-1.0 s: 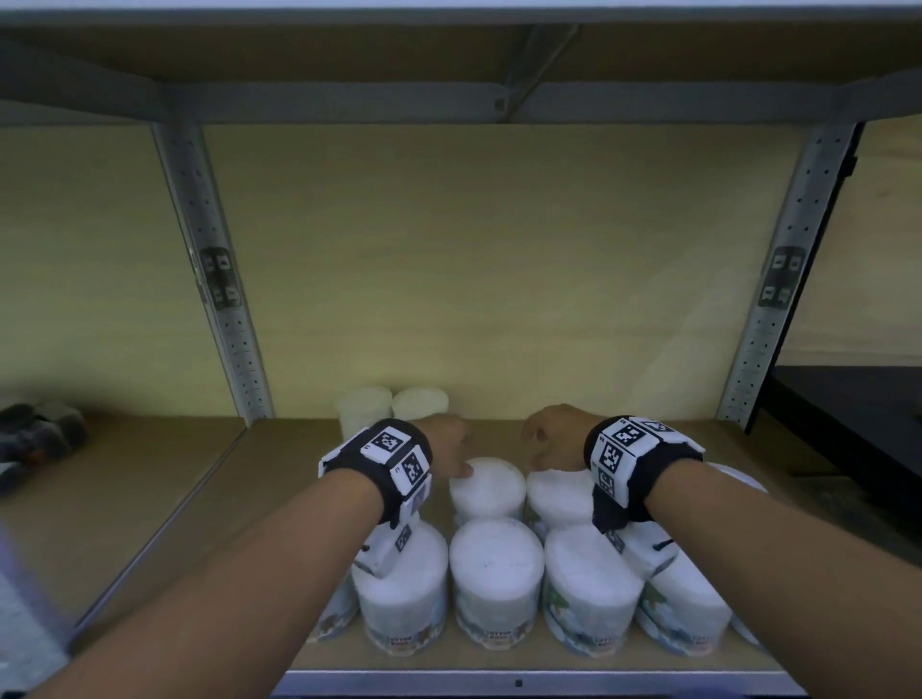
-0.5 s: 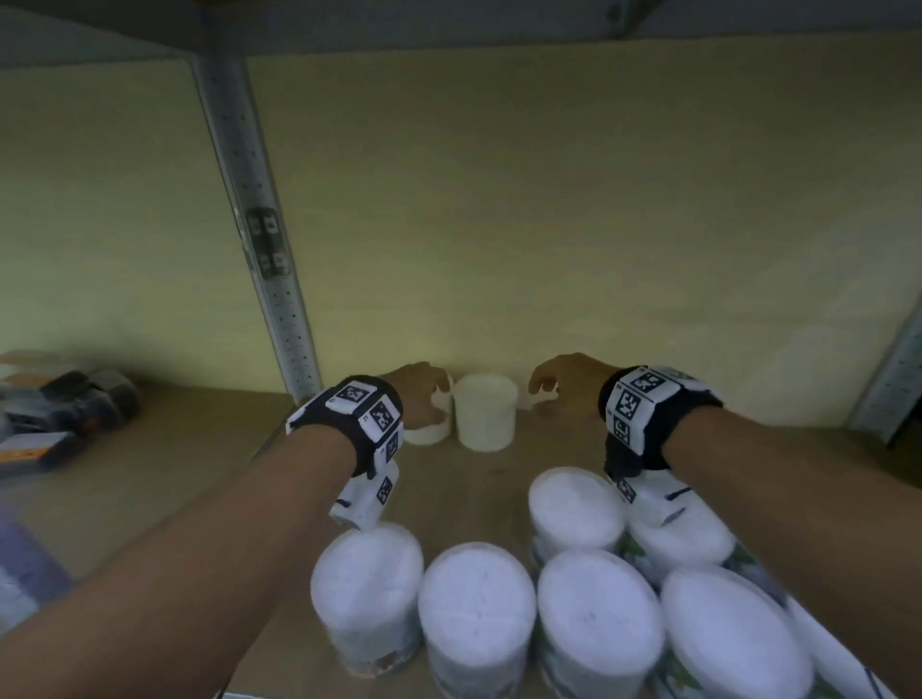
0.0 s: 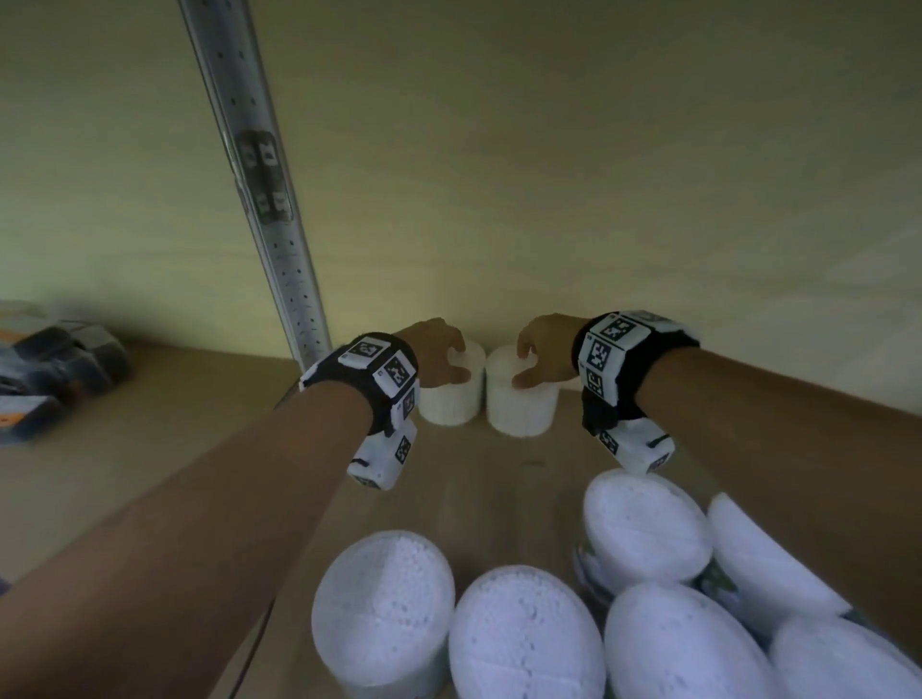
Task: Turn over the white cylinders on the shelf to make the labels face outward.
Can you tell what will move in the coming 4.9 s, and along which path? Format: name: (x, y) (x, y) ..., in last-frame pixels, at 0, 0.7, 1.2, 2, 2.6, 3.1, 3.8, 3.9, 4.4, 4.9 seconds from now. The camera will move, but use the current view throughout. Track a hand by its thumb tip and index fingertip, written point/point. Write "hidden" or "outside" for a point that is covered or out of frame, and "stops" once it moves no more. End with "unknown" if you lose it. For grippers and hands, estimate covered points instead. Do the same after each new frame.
left hand: (469, 370)/(458, 340) (467, 374)/(460, 348) (467, 374)/(460, 348) (467, 376)/(461, 350) (468, 375)/(462, 349) (466, 377)/(463, 349) (477, 368)/(455, 339) (469, 371)/(462, 338) (481, 354)/(457, 334) (458, 369)/(478, 339)
right hand: (509, 376)/(529, 353) (539, 378)/(511, 354) (505, 374)/(522, 349) (507, 372)/(527, 354) (541, 381)/(511, 345) (520, 380)/(512, 344) (529, 380)/(514, 347) stops

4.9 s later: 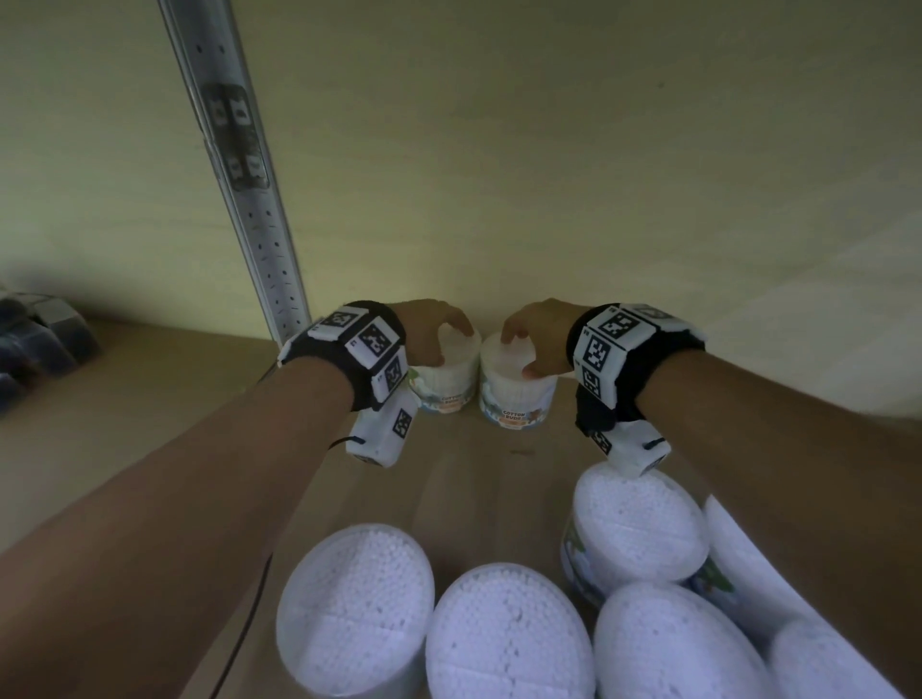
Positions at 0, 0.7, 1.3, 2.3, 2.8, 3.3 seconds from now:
white cylindrical cotton swab tub: (445, 375) (443, 374) (441, 380) (413, 496) (411, 504) (542, 545)
white cylindrical cotton swab tub: (517, 385) (517, 384) (518, 393) (502, 514) (501, 517) (660, 568)
left hand: (445, 353)/(467, 322) (454, 352)/(457, 324) (445, 361)/(464, 332) (398, 498)/(434, 441) (402, 485)/(429, 445) (544, 539)/(523, 468)
right hand: (518, 365)/(504, 327) (518, 363)/(504, 326) (524, 358)/(523, 332) (527, 515)/(501, 449) (522, 525)/(498, 471) (700, 580)/(665, 510)

